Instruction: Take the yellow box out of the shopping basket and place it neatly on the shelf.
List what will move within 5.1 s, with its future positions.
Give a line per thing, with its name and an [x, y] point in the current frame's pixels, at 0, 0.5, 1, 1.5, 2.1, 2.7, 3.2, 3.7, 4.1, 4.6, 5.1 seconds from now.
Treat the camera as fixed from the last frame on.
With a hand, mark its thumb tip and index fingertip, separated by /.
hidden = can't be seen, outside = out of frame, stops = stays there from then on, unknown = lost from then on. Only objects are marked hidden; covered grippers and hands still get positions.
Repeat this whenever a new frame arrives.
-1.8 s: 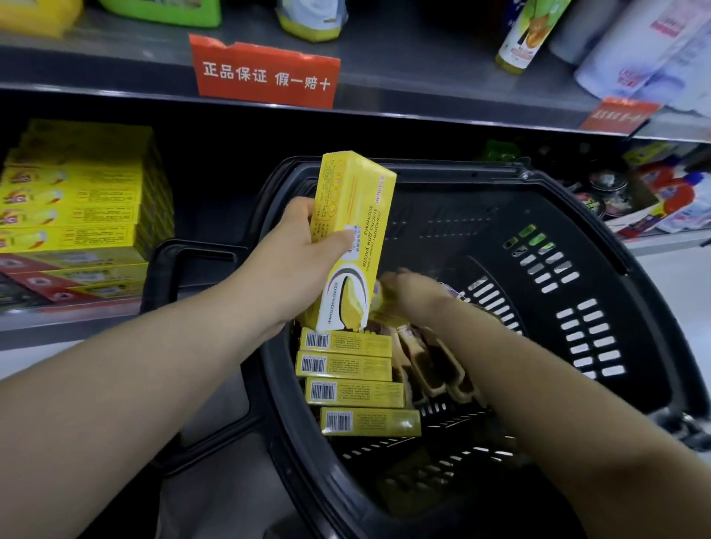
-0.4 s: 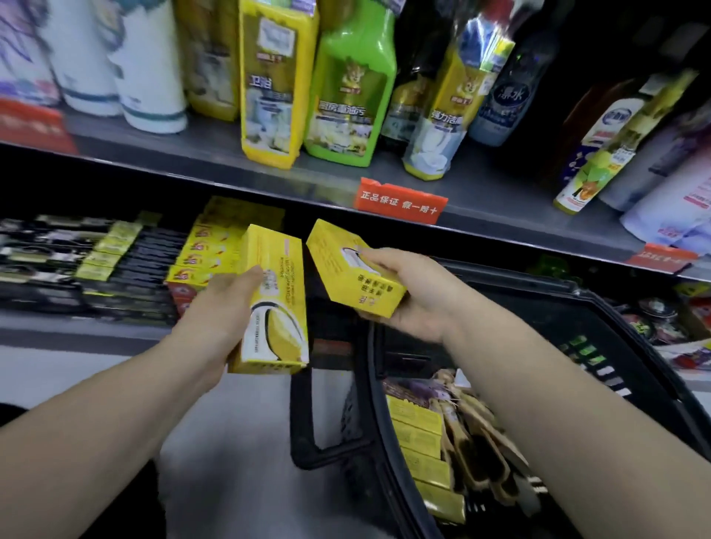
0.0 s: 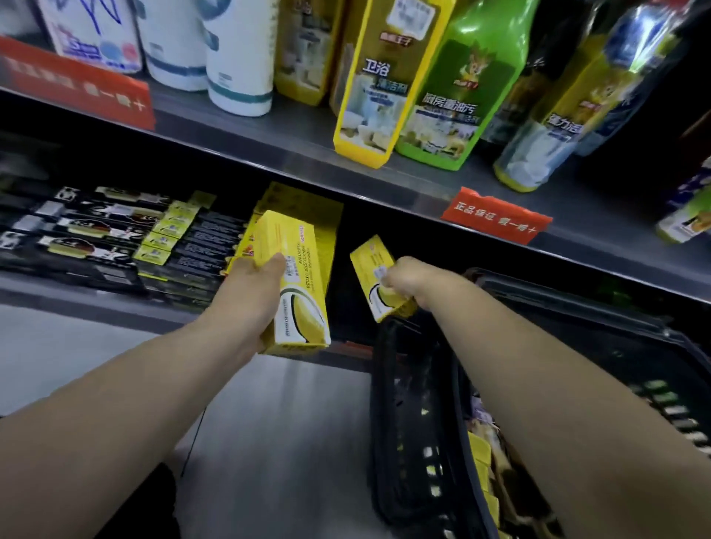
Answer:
yellow shoe polish box: [292, 282] [283, 252] [286, 257] [302, 260] [372, 264] [355, 298] [373, 303] stops
yellow shoe polish box: [381, 279] [365, 311] [355, 321] stops
yellow shoe polish box: [480, 448] [480, 448] [480, 448] [480, 448] [480, 448] [480, 448] [480, 448] [480, 448] [463, 434] [534, 411] [571, 383]
left hand: [275, 251]/[273, 262] [276, 229]/[261, 234] [279, 235]/[277, 236] [294, 240]/[293, 241] [335, 269]/[330, 265] [319, 285]/[319, 262] [364, 286]/[371, 273] [563, 394]/[574, 391] [563, 418]/[566, 418] [562, 371]/[571, 347] [587, 391]/[566, 381]
right hand: [378, 273]/[387, 289] [382, 312]/[365, 275] [378, 335]/[352, 299] [373, 336]/[355, 303] [376, 254]/[371, 268] [358, 324]/[359, 285] [380, 313]/[365, 271] [543, 396]/[538, 386] [484, 479]/[473, 425] [564, 428]/[553, 395] [556, 420]/[565, 385]

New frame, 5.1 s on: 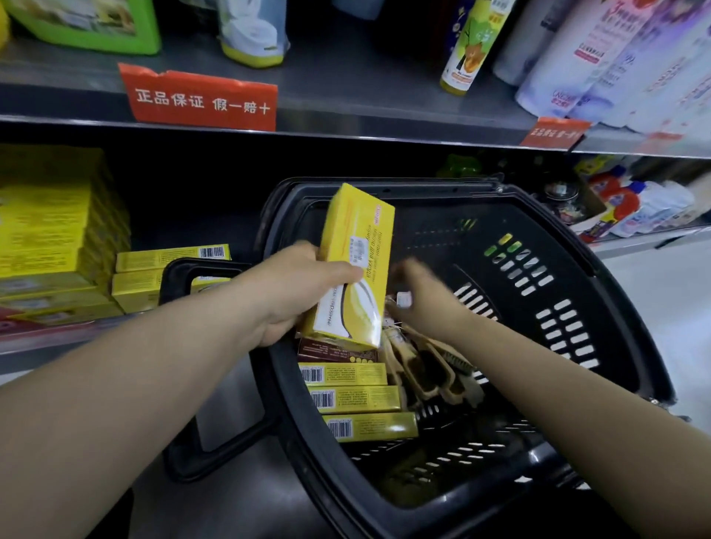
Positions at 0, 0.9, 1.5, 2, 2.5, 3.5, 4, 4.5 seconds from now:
yellow shoe polish box: [351, 268] [338, 260] [336, 283] [314, 241] [303, 246] outside outside outside
yellow shoe polish box: [343, 373] [434, 294] [382, 284] [356, 264] [347, 269] outside outside outside
yellow shoe polish box: [354, 399] [354, 399] [354, 399] [376, 361] [396, 327] [50, 269] [164, 203] [173, 241]
left hand: [362, 271]/[348, 268] [349, 235]/[341, 240] [398, 275]/[404, 290] [376, 249]/[342, 238] [380, 260]/[340, 249] outside/[80, 261] outside outside
right hand: [386, 308]/[392, 271] [444, 296]/[446, 267] [399, 282]/[419, 220] unknown

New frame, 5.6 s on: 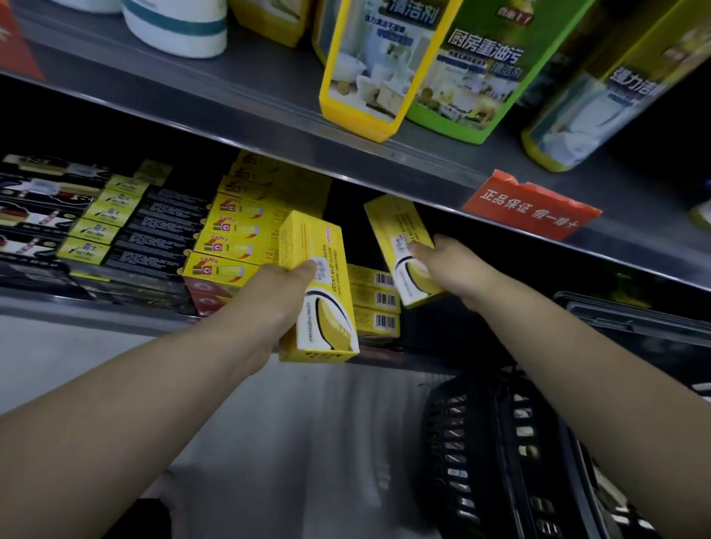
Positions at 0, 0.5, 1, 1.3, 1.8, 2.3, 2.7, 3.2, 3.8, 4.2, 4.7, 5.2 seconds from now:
yellow shoe polish box: [318, 288] [295, 277] [349, 281] [392, 246] [348, 240] [354, 238] stops
yellow shoe polish box: [404, 250] [349, 257] stops
yellow shoe polish box: outside outside outside outside outside outside outside [582, 527] outside outside [499, 350] [395, 224]
left hand: [311, 255]/[314, 277] [291, 253]/[290, 261] [336, 265]/[334, 273] [320, 261]/[324, 244] [326, 271]/[320, 241] [516, 360]/[516, 325] [665, 502]/[666, 474] [660, 494]/[652, 486] outside/[697, 437] [605, 393]/[591, 352] [451, 316]/[440, 321] [353, 287]/[348, 259]
right hand: [408, 242]/[410, 250] [364, 267]/[351, 247] [354, 271]/[344, 284] [402, 237]/[413, 218] [365, 248]/[354, 229] [517, 327]/[506, 319] [568, 473]/[551, 450] [546, 526]/[518, 475] outside [677, 419]/[699, 382] [455, 326]/[441, 329] [408, 231]/[411, 220]

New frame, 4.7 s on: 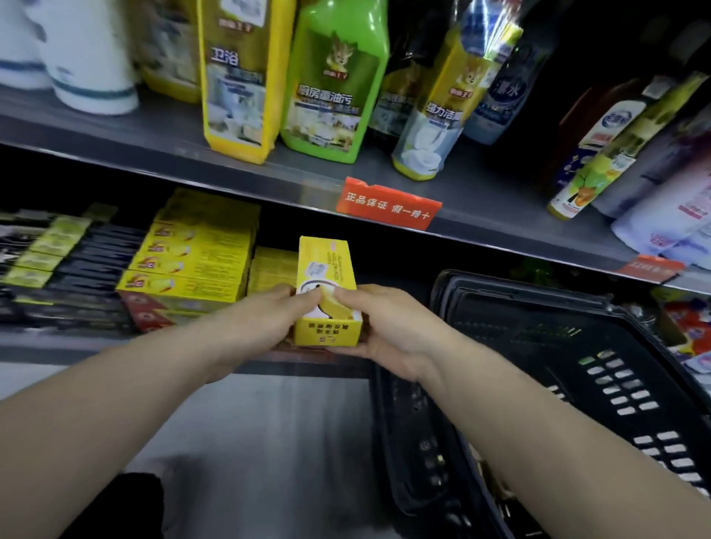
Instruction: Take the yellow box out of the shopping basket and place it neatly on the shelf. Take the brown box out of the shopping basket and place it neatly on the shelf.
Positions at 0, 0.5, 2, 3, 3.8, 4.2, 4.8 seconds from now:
yellow shoe polish box: [327, 291] [311, 236] [293, 243] stops
brown shoe polish box: hidden hidden hidden [424, 403] [514, 385] [513, 360] [512, 361]
brown shoe polish box: [459, 417] [459, 417] [459, 417] [459, 417] [452, 430] [450, 434] [482, 426]
left hand: [323, 287]/[326, 298] [264, 283]/[264, 264] [345, 293]/[349, 284] [492, 382]/[503, 380] [538, 371]/[531, 377] [523, 353]/[509, 324] [525, 347]/[511, 326]
right hand: [329, 295]/[318, 299] [328, 243]/[333, 234] [353, 273]/[345, 263] [424, 416]/[424, 385] [522, 383]/[544, 368] [434, 447]/[429, 419] [488, 432]/[479, 407]

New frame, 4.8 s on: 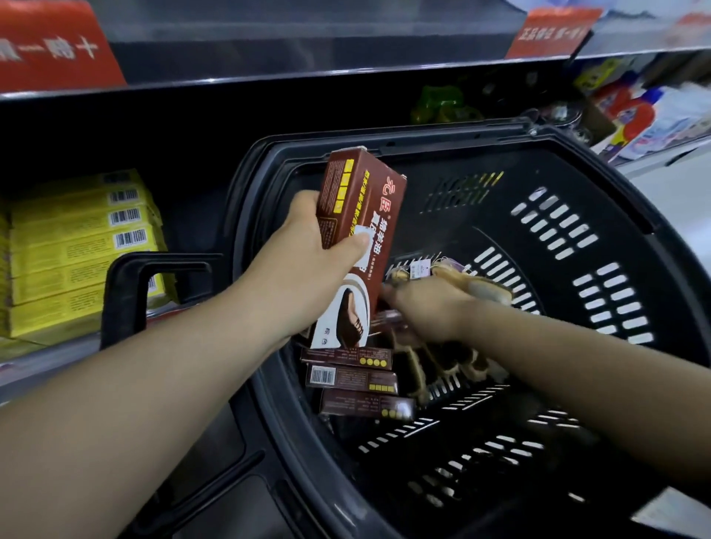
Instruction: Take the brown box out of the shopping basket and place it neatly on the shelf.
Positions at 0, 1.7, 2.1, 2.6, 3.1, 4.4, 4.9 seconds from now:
brown shoe polish box: [355, 250] [226, 193] [118, 277] hidden outside outside outside
brown shoe polish box: [386, 322] [344, 209] [313, 236] [21, 327] outside outside outside
brown shoe polish box: [347, 357] [416, 295] [419, 222] [18, 279] [1, 225] [206, 253] [216, 268]
left hand: [365, 225]/[344, 200] [347, 183]/[304, 163] [324, 185]/[302, 202] outside/[118, 236] outside outside outside
right hand: [394, 325]/[380, 301] [396, 312]/[399, 283] [428, 250]/[474, 180] [150, 207]/[186, 125] [30, 177]/[10, 207] [227, 251]/[199, 230] [235, 274]/[201, 253]

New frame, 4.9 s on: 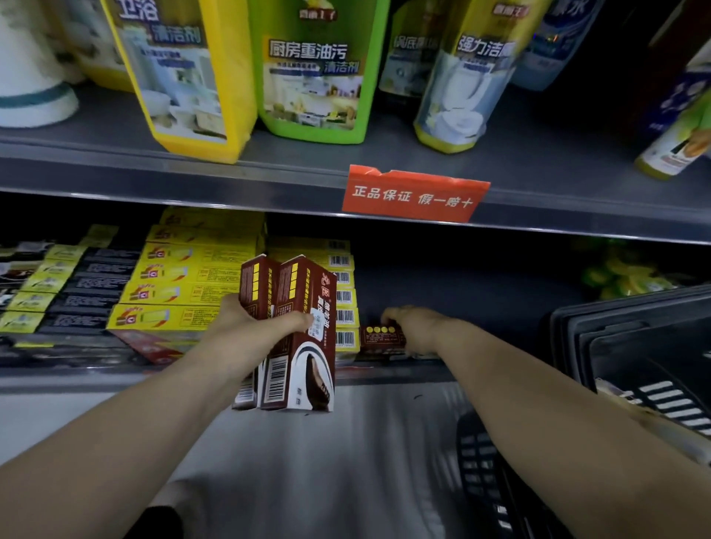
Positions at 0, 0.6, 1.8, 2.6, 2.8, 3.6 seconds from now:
brown shoe polish box: [256, 328] [284, 323] [308, 329] [406, 264] [398, 300] [445, 310]
brown shoe polish box: [302, 333] [335, 318] [396, 316] stops
left hand: [315, 316]/[273, 299] [339, 295]/[310, 289] [304, 295]/[295, 296] [334, 299]/[330, 285] [334, 303]/[343, 296] [442, 311]/[455, 307]
right hand: [408, 351]/[381, 322] [338, 292]/[332, 298] [430, 354]/[420, 305] [413, 270]/[417, 241] [408, 303]/[398, 281] [421, 283]/[427, 262]

